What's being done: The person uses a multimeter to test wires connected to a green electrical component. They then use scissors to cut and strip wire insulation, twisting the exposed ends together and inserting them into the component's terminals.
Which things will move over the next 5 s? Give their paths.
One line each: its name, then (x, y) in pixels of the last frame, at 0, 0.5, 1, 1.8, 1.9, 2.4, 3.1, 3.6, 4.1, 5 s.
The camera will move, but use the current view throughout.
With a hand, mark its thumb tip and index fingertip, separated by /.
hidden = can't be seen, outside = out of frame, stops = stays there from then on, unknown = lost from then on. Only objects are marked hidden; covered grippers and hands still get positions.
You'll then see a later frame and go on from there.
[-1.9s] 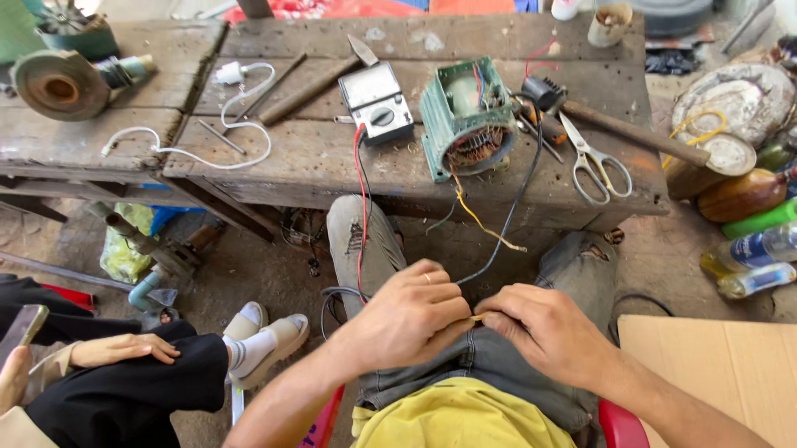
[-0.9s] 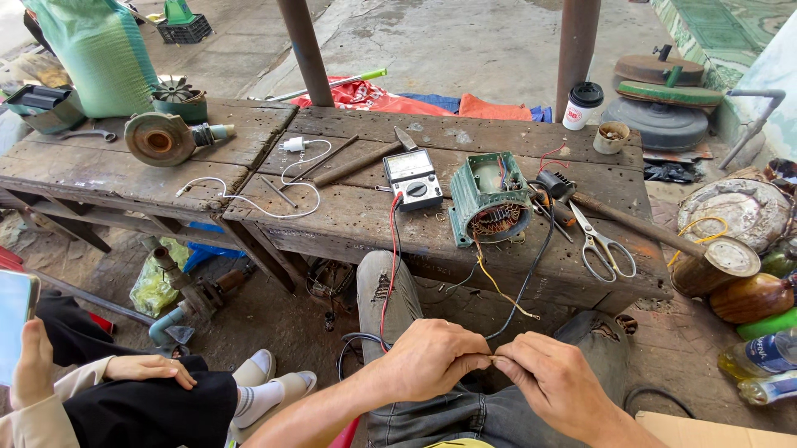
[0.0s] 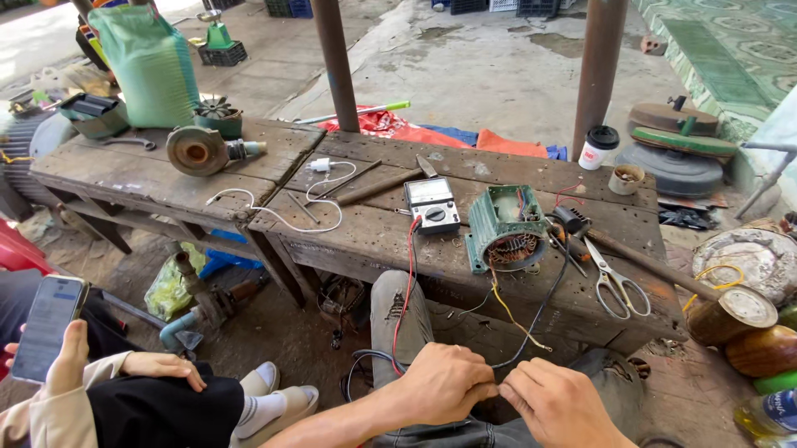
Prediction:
red and green motor wires with cream sleeve: (498, 387) (511, 403) (510, 399) (513, 386) (512, 380) (488, 404) (506, 375) (519, 355) (512, 339) (529, 358)
left hand: (498, 389)/(476, 388) (502, 417)/(504, 421) (511, 413)/(515, 426) (518, 426)/(515, 431) (520, 416)/(510, 425) (501, 366)/(503, 380) (502, 364)/(491, 369) (506, 370)/(500, 377) (530, 375)/(510, 365) (533, 391)/(530, 381)
right hand: (501, 388)/(520, 394) (527, 393)/(518, 394) (513, 397)/(509, 376) (516, 408)/(517, 378) (512, 394)/(513, 377) (497, 385)/(498, 381) (504, 388)/(508, 380) (519, 375)/(517, 355) (521, 362)/(521, 352) (552, 365)/(551, 361)

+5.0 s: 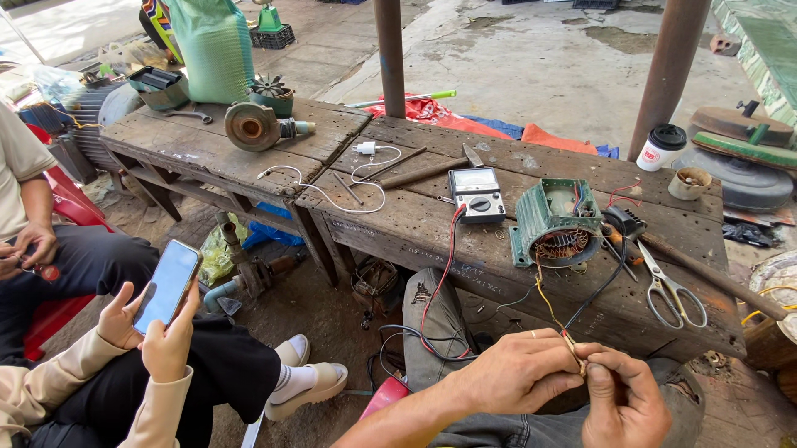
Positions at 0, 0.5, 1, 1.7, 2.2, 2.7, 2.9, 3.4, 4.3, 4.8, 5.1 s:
metal scissors with grey handles: (664, 284) (664, 284) (664, 284) (664, 284) (669, 306) (612, 401) (660, 373) (637, 356) (581, 377) (575, 379) (575, 378)
red and green motor wires with cream sleeve: (574, 352) (577, 351) (581, 356) (579, 365) (583, 360) (587, 346) (590, 351) (575, 340) (567, 330) (554, 357) (563, 355)
left hand: (579, 383)/(575, 374) (589, 400)/(564, 383) (582, 367)/(568, 375) (568, 356)/(578, 360) (575, 372)/(576, 363) (577, 352)/(580, 347) (582, 358)/(585, 353) (576, 349)/(577, 344) (574, 345)/(574, 341) (562, 336)/(560, 355) (568, 348)/(568, 335)
right hand: (597, 361)/(596, 358) (583, 370)/(576, 365) (594, 344)/(583, 347) (611, 327)/(598, 313) (677, 325)/(685, 302) (608, 420)/(583, 383) (592, 375)/(621, 346) (592, 369)/(606, 343) (560, 394)/(560, 368) (570, 406)/(552, 381) (559, 400)/(558, 371)

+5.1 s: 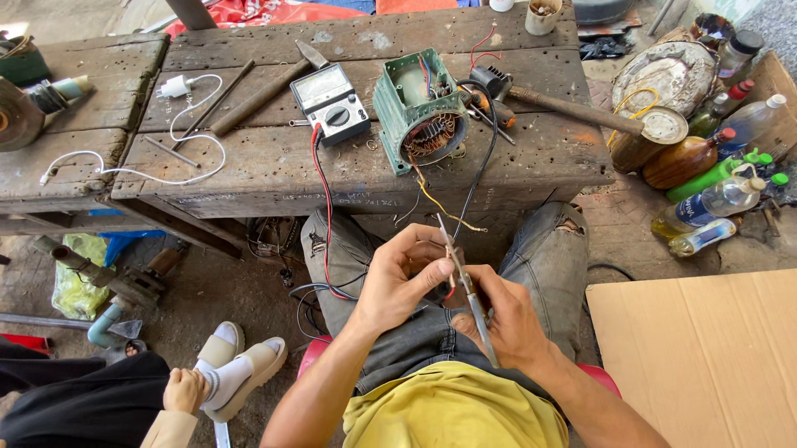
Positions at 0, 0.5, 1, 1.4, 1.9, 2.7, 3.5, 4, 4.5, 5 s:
metal scissors with grey handles: (468, 286) (475, 281) (494, 275) (488, 284) (489, 279) (543, 231) (492, 276) (566, 232) (522, 271) (519, 269)
red and green motor wires with cream sleeve: (450, 271) (448, 252) (447, 276) (451, 280) (455, 270) (458, 274) (459, 255) (489, 251) (476, 260) (479, 266)
left hand: (451, 264)/(450, 246) (453, 261)/(457, 255) (453, 285)/(451, 274) (458, 285)/(456, 281) (466, 286)/(461, 277) (468, 288)/(466, 278) (470, 260)/(472, 248) (496, 260)/(494, 248) (484, 273)/(477, 258) (490, 284)/(480, 269)
right hand: (456, 321)/(455, 282) (462, 314)/(465, 271) (465, 300)/(496, 239) (465, 300)/(480, 249) (500, 278)/(478, 247) (481, 252)/(496, 222) (471, 298)/(467, 273) (542, 247)/(534, 224) (498, 294)/(531, 247) (503, 279)/(522, 242)

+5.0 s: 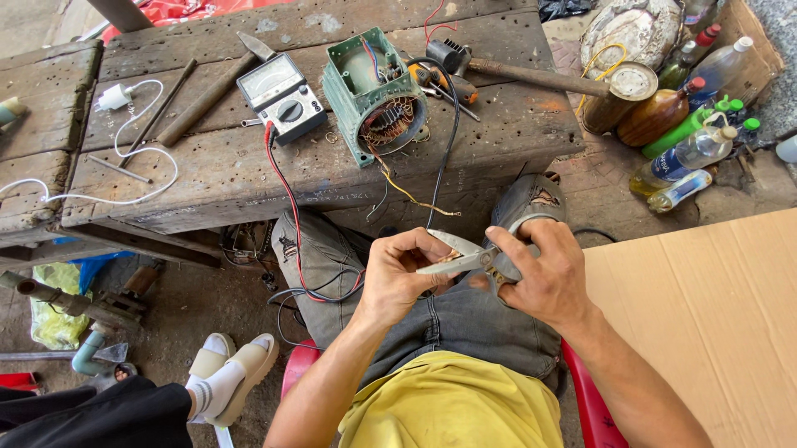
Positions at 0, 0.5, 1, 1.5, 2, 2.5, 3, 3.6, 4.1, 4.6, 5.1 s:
metal scissors with grey handles: (486, 259) (484, 260) (484, 263) (479, 247) (483, 172) (452, 61) (443, 64) (435, 111) (439, 147) (417, 129) (436, 135)
red and green motor wires with cream sleeve: (450, 256) (453, 260) (451, 261) (462, 244) (438, 184) (392, 80) (391, 83) (392, 96) (398, 104) (399, 101) (381, 114)
left hand: (462, 274)/(451, 259) (464, 275)/(455, 260) (466, 278)/(454, 262) (467, 265)/(458, 249) (439, 180)/(425, 172) (391, 77)/(377, 71) (395, 91)/(386, 81) (384, 86)/(374, 41) (389, 78)/(390, 87) (395, 100)/(400, 115) (383, 112)/(387, 116)
right hand: (476, 266)/(490, 227) (473, 269)/(487, 229) (492, 250)/(492, 239) (464, 254)/(481, 223) (448, 191)/(462, 159) (410, 90)/(422, 67) (415, 89)/(425, 50) (417, 125)/(425, 87) (400, 139)/(421, 115) (438, 133)/(413, 94) (451, 154)/(444, 97)

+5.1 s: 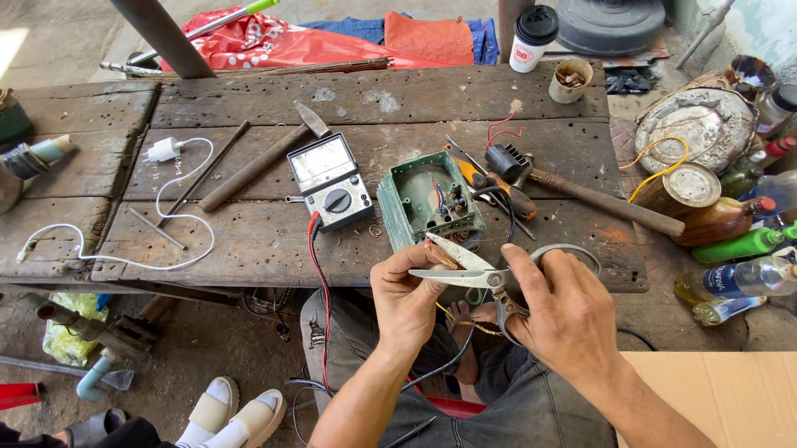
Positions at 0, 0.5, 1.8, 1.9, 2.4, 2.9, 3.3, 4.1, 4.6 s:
red and green motor wires with cream sleeve: (442, 261) (441, 266) (439, 267) (438, 267) (459, 294) (461, 298) (471, 299) (484, 299) (486, 297)
left hand: (446, 264)/(448, 261) (445, 259)/(444, 262) (452, 281)/(450, 277) (451, 282)/(454, 276) (446, 278)/(443, 264) (457, 284)/(462, 276) (462, 282)/(464, 277) (472, 285)/(470, 280) (475, 281)/(473, 279)
right hand: (509, 299)/(513, 249) (515, 302)/(503, 247) (477, 311)/(495, 245) (477, 316)/(497, 249) (496, 301)/(504, 249) (495, 305)/(501, 252) (500, 298)/(503, 246) (527, 295)/(500, 250) (517, 288)/(499, 247)

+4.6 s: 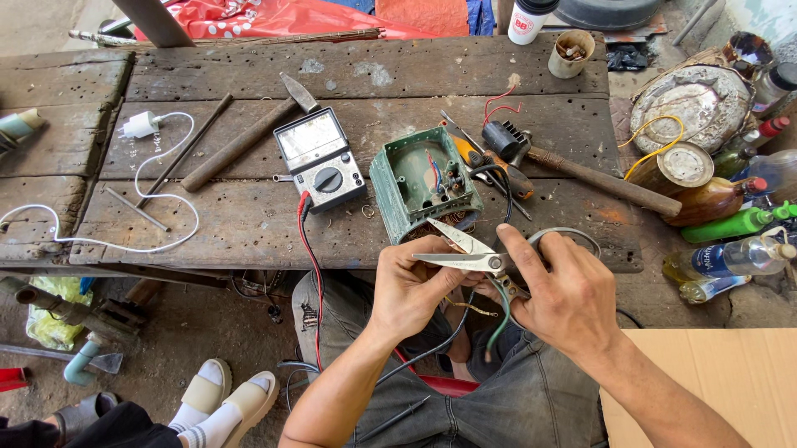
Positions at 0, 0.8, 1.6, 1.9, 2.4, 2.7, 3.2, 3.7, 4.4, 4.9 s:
metal scissors with grey handles: (497, 264) (498, 262) (501, 263) (503, 263) (559, 202) (571, 202) stops
red and green motor wires with cream sleeve: (483, 279) (487, 278) (489, 275) (490, 276) (463, 259) (465, 254) (471, 251) (470, 269) (448, 310) (455, 253)
left hand: (473, 263)/(470, 261) (476, 265)/(472, 260) (491, 259)/(485, 267) (492, 266)/(488, 276) (460, 253)/(463, 252) (461, 250)/(463, 248) (471, 255)/(474, 248) (470, 268)/(469, 268) (450, 300)/(454, 304) (464, 242)/(463, 224)
right hand: (515, 269)/(497, 228) (526, 271)/(502, 233) (494, 269)/(505, 236) (502, 259)/(503, 234) (542, 226)/(571, 198) (556, 214)/(564, 189) (477, 263)/(487, 286) (476, 292)/(480, 314) (441, 321)/(448, 319) (536, 208)/(537, 208)

